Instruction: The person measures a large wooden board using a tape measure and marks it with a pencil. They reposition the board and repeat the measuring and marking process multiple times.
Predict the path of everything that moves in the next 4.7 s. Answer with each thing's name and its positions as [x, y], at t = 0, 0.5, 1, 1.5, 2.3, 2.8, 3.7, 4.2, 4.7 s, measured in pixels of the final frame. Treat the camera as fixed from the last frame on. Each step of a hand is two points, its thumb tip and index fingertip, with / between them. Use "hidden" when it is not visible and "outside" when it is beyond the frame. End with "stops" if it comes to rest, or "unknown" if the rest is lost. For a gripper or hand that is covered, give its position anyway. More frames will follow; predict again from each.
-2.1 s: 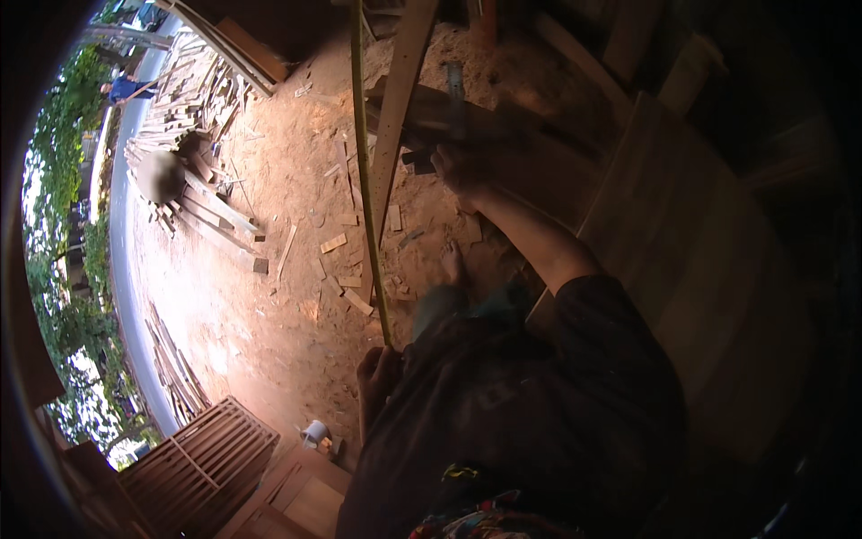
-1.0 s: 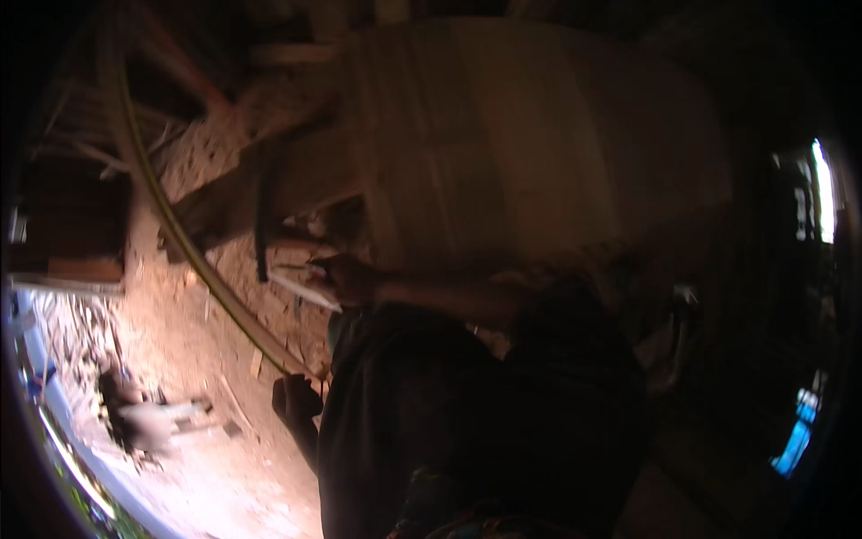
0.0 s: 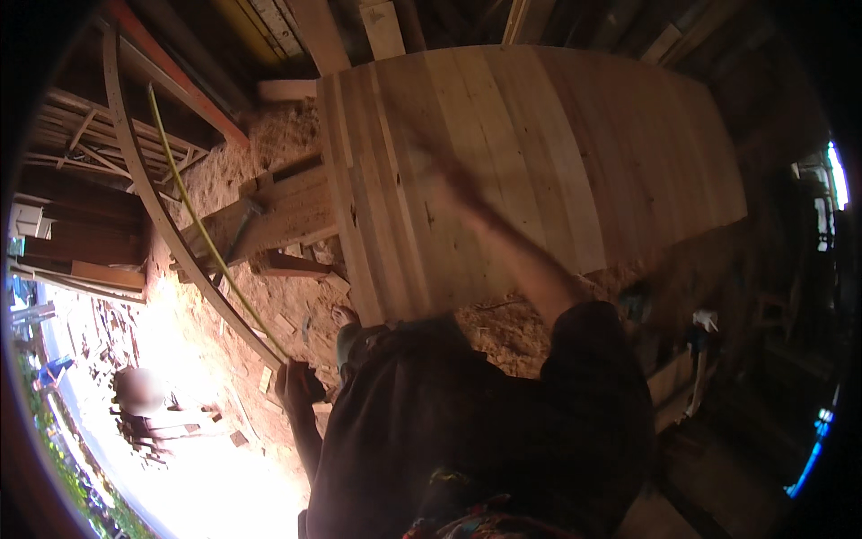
orange and black tape measure with yellow blade: [310, 385] [337, 419] [368, 421] [383, 365] [411, 341] stops
dark pencil: hidden hidden hidden [457, 164] [352, 70] [348, 69] [387, 84] [395, 209] [386, 235]
metal try square: [288, 228] [291, 183] [283, 199] [286, 209] stops
left hand: [289, 361]/[304, 371] [315, 408]/[329, 406] [353, 409]/[366, 411] [377, 343]/[384, 351] [401, 330]/[410, 339] [405, 331]/[412, 339] [401, 327]/[409, 335] stops
right hand: [430, 184]/[428, 179] [305, 220]/[299, 201] [300, 232]/[293, 217] [441, 145]/[447, 152] [341, 78]/[344, 70] [341, 78]/[341, 70] [382, 52]/[369, 89] [387, 225]/[386, 228] [387, 259]/[384, 262]

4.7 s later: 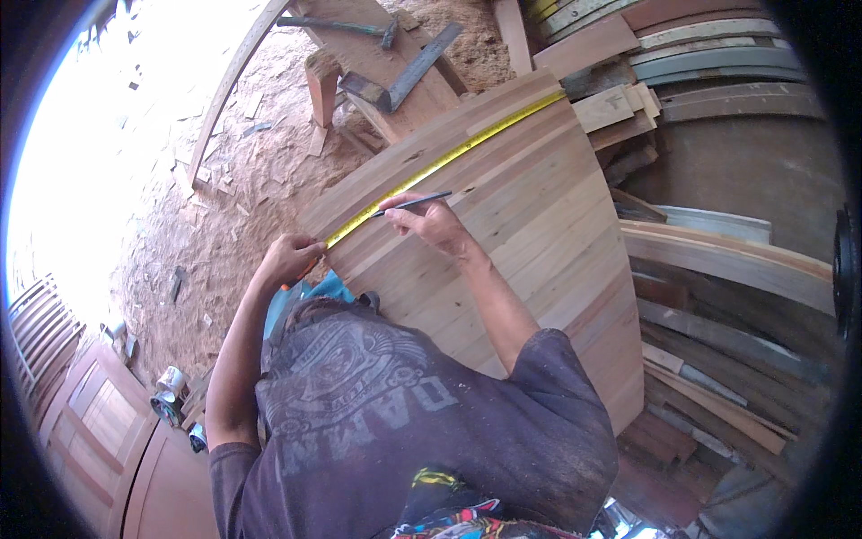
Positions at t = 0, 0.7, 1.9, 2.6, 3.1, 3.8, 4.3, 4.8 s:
dark pencil: [414, 203] [414, 169] [417, 146] [417, 155] [406, 165] [398, 170] stops
right hand: [389, 214]/[383, 210] [387, 181]/[384, 183] [389, 154]/[384, 160] [390, 169]/[390, 172] [381, 183]/[382, 185] [377, 191]/[380, 192] stops

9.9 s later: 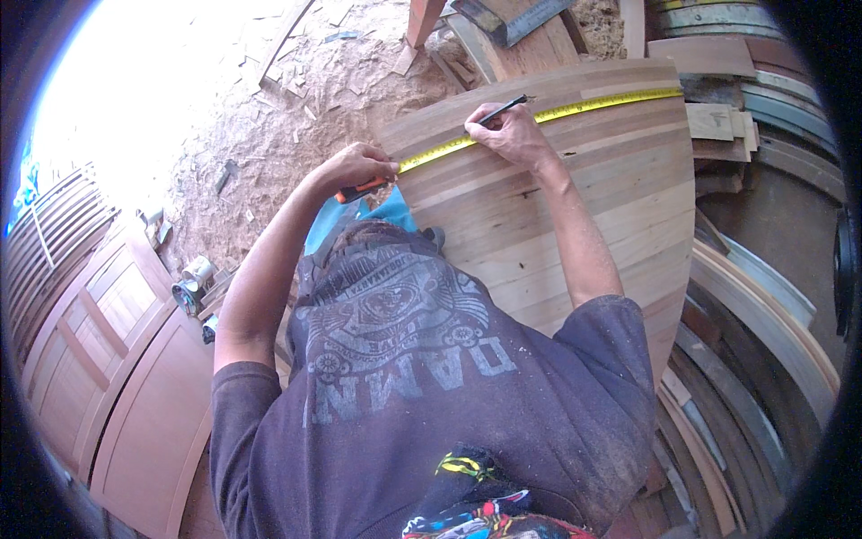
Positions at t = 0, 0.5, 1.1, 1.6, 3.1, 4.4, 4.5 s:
orange and black tape measure with yellow blade: [362, 189] [363, 189] [365, 187] [365, 185] [373, 189] [386, 211] [398, 231]
dark pencil: [497, 112] [519, 110] [468, 190] [470, 190] [502, 133] [550, 303] [528, 343]
left hand: [398, 168]/[384, 180] [399, 166]/[386, 178] [401, 168]/[386, 178] [403, 166]/[380, 178] [401, 169]/[381, 180] [422, 197]/[402, 206] [435, 223]/[415, 229]
right hand: [469, 125]/[471, 126] [483, 114]/[481, 115] [443, 173]/[442, 163] [445, 173]/[445, 162] [472, 130]/[472, 128] [557, 286]/[567, 279] [533, 335]/[546, 332]

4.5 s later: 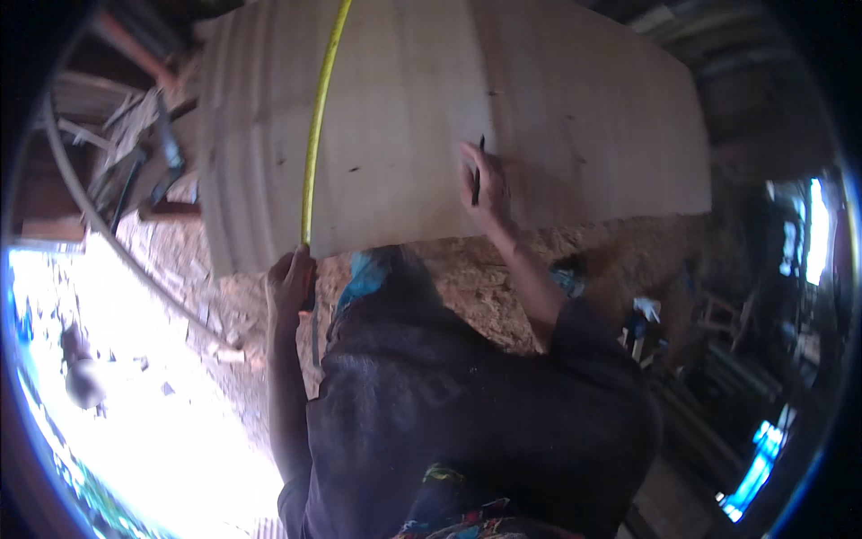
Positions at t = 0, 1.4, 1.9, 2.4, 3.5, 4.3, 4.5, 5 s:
orange and black tape measure with yellow blade: [306, 280] [556, 241] [555, 235] [558, 238] [560, 251] stops
dark pencil: [478, 171] [558, 98] [559, 95] [572, 86] [545, 131] stops
left hand: [305, 246]/[314, 264] [556, 214]/[551, 229] [555, 210]/[547, 220] [556, 218]/[551, 225] [557, 222]/[554, 233] stops
right hand: [467, 163]/[468, 147] [542, 95]/[544, 89] [541, 92]/[542, 87] [559, 81]/[545, 73] [549, 156]/[546, 156] stops

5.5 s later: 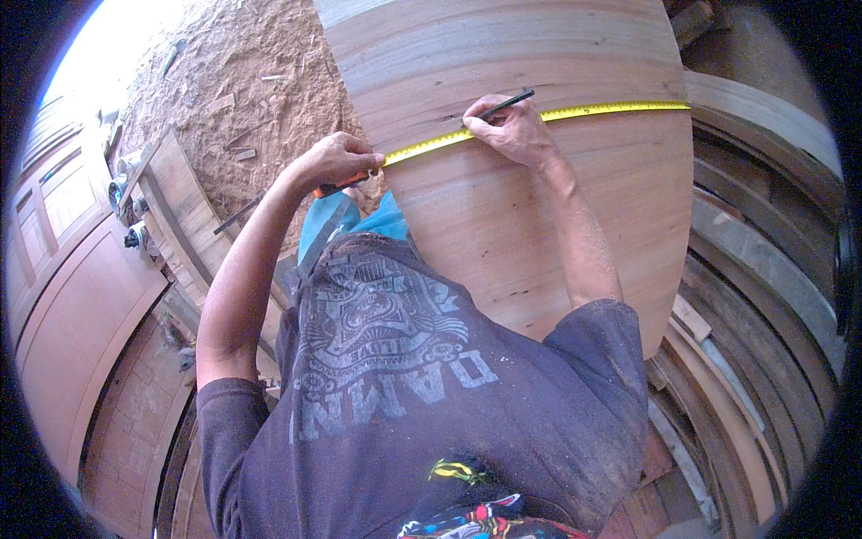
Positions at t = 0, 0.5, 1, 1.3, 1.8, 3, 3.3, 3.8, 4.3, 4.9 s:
orange and black tape measure with yellow blade: [343, 182] [345, 182] [345, 183] [345, 182] [346, 184] [386, 282] [396, 309] [415, 361] [412, 404] [426, 384]
dark pencil: [501, 106] [501, 106] [500, 106] [503, 104] [499, 107] [509, 375] [511, 378] [515, 379] [503, 383] [518, 382]
left hand: [382, 162]/[369, 171] [384, 159]/[366, 171] [382, 159]/[368, 170] [383, 159]/[369, 171] [382, 163]/[369, 173] [418, 276]/[407, 278] [426, 302]/[413, 306] [438, 353]/[427, 352] [431, 392]/[424, 391] [450, 382]/[436, 376]
right hand: [467, 121]/[468, 118] [467, 121]/[468, 118] [467, 121]/[469, 119] [468, 120]/[469, 119] [467, 119]/[467, 119] [502, 367]/[515, 366] [503, 367]/[516, 369] [510, 375]/[529, 373] [518, 382]/[519, 365] [520, 381]/[525, 370]

